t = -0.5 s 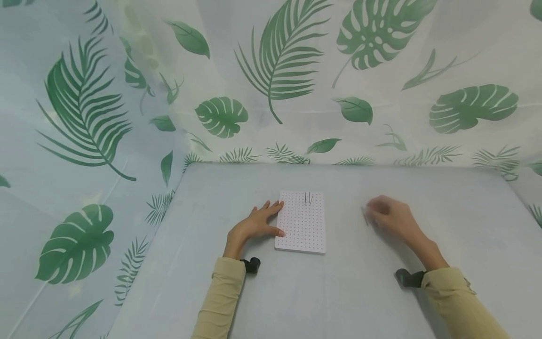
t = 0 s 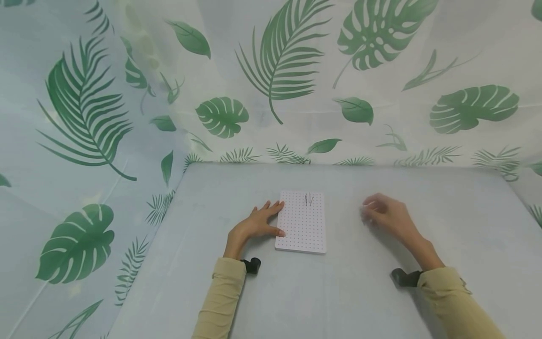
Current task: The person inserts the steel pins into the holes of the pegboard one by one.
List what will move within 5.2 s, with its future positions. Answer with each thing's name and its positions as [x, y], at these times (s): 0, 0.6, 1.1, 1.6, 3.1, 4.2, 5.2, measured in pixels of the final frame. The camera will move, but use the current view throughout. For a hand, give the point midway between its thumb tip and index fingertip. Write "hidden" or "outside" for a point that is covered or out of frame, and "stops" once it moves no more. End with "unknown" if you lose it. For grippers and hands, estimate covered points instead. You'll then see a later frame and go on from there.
thin steel pin: [362, 213] [355, 211] [346, 209] [339, 207] [313, 202] stops
right hand: [373, 208] [365, 207] [357, 206] [349, 204] [325, 201] [315, 203] [324, 206]

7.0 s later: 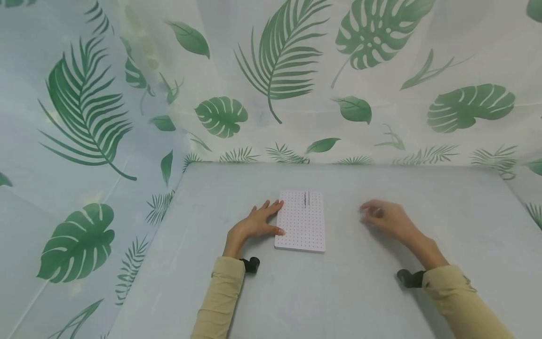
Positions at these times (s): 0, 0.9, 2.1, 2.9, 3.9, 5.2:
thin steel pin: [361, 215] [362, 213] [363, 211] [349, 205] [328, 201] [309, 201]
right hand: [369, 214] [369, 213] [372, 208] [358, 202] [338, 197] [319, 199]

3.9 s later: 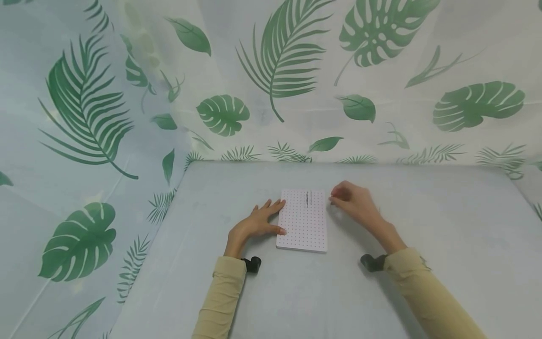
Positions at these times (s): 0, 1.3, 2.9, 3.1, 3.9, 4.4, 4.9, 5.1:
thin steel pin: [330, 201] [311, 200] stops
right hand: [341, 197] [322, 198] [362, 206] [368, 209] [374, 212] [378, 210] [374, 206] [370, 204]

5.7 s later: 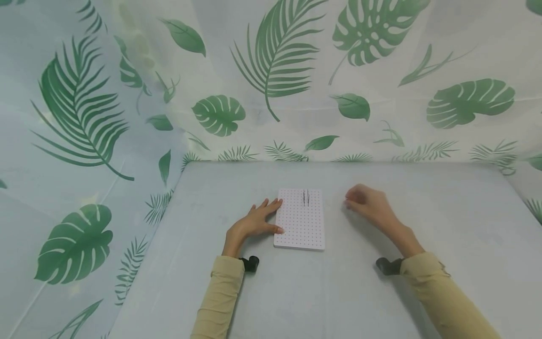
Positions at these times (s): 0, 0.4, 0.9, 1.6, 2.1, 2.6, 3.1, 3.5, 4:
thin steel pin: [344, 203] [337, 202] [327, 201] [312, 201] [306, 201] stops
right hand: [355, 201] [348, 200] [338, 199] [323, 199] [316, 200] [314, 204] [323, 204] [337, 205] [353, 203]

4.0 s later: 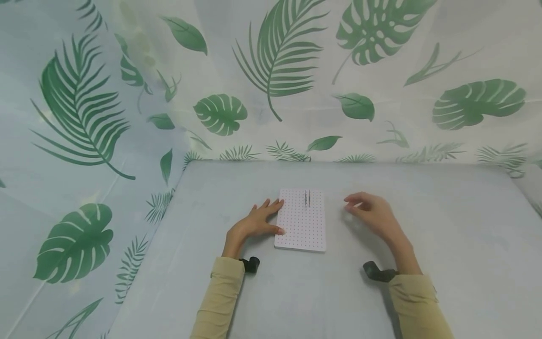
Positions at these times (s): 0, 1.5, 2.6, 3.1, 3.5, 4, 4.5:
thin steel pin: [374, 215] [374, 215] [382, 213] [372, 209] [356, 207] [342, 206] [328, 204]
right hand: [355, 204] [387, 212] [395, 206] [384, 203] [368, 199] [353, 199] [340, 198]

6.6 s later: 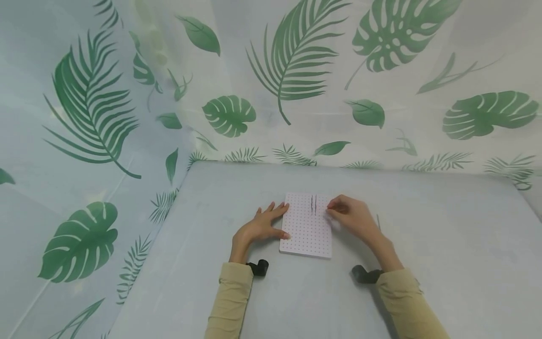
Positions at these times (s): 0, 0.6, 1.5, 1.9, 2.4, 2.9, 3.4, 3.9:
right hand: [337, 210] [357, 212] [388, 217] [386, 221] [388, 221] [388, 220] [389, 219] [390, 215]

